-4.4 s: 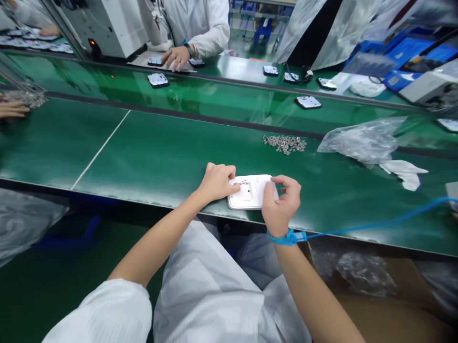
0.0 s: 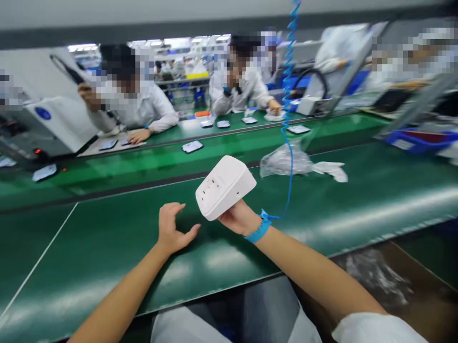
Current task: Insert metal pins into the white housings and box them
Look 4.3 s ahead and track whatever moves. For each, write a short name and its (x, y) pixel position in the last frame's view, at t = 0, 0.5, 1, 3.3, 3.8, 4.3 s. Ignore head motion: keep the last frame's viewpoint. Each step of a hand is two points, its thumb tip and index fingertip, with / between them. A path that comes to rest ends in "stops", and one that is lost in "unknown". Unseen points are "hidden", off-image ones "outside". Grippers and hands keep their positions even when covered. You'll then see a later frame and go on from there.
white plastic housing: (225, 188) (208, 209) (210, 212) (215, 228) (214, 231) (209, 230)
left hand: (195, 221)/(185, 206) (192, 231)/(197, 220) (192, 232)/(198, 223) (201, 245)/(196, 227) (199, 238)/(196, 226) (200, 277)/(197, 220)
right hand: (217, 192)/(211, 193) (196, 211)/(196, 222) (200, 215)/(198, 225) (204, 233)/(218, 234) (214, 225)/(218, 235) (204, 233)/(211, 242)

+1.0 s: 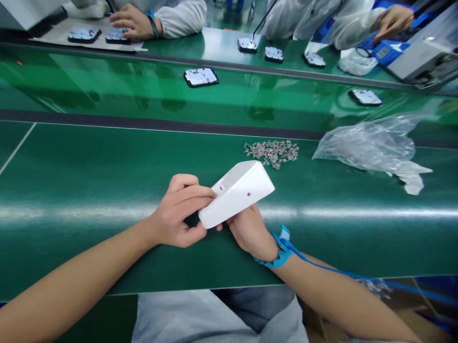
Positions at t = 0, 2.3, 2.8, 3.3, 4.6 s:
white plastic housing: (238, 193) (240, 218) (239, 221) (235, 224) (226, 210)
left hand: (204, 214)/(218, 207) (215, 235)/(214, 212) (215, 226)/(214, 211) (214, 289)/(222, 210) (211, 222)/(211, 198)
right hand: (220, 192)/(212, 204) (222, 220)/(239, 222) (236, 210)/(237, 221) (224, 224)/(230, 234) (247, 245)/(227, 231)

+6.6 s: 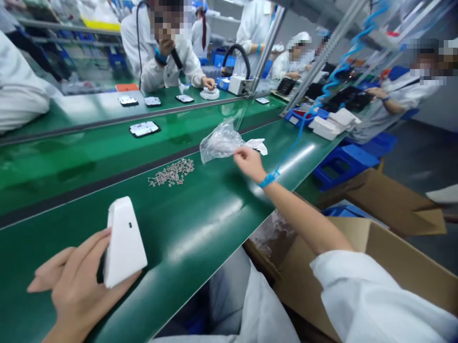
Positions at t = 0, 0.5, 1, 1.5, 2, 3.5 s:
white plastic housing: (124, 242) (160, 244) (162, 249) (165, 248) (164, 243) (161, 249)
white wiping cloth: (256, 146) (235, 178) (188, 249) (182, 269) (188, 256) (197, 257)
left hand: (130, 262)/(106, 239) (167, 268)/(153, 238) (156, 266)/(154, 244) (153, 262)/(154, 246) (171, 275)/(154, 246) (160, 268)/(149, 248)

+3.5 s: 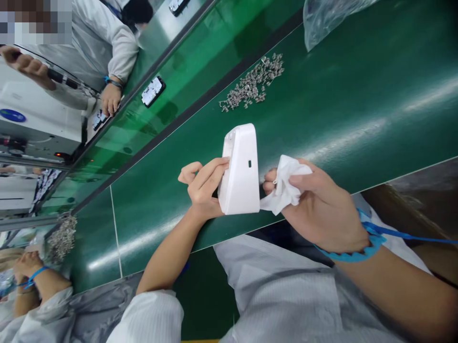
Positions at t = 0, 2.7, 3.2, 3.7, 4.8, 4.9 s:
white plastic housing: (240, 171) hidden outside stops
white wiping cloth: (285, 184) outside stops

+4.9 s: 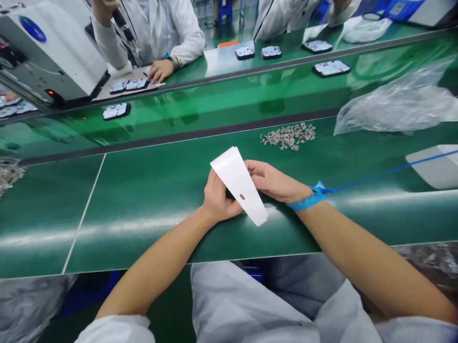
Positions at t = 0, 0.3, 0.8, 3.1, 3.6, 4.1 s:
white plastic housing: (239, 185) (245, 186) (262, 195) hidden (248, 185) (241, 184)
left hand: (253, 190)/(241, 177) (257, 194)/(247, 176) (264, 203)/(262, 186) unknown
right hand: (247, 182)/(240, 177) (247, 194)/(232, 179) (249, 177)/(242, 159) (289, 146)/(278, 143) (289, 145)/(281, 141) (290, 140)/(282, 139)

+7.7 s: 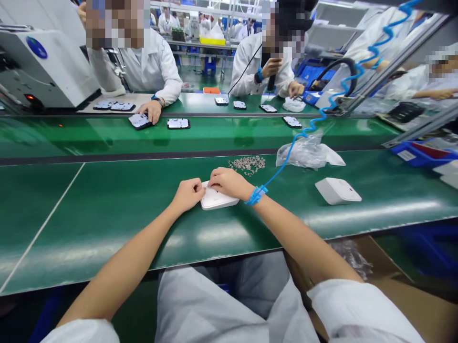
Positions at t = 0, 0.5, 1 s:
right hand: (211, 185)/(209, 188) (217, 186)/(207, 178) (217, 187)/(213, 186)

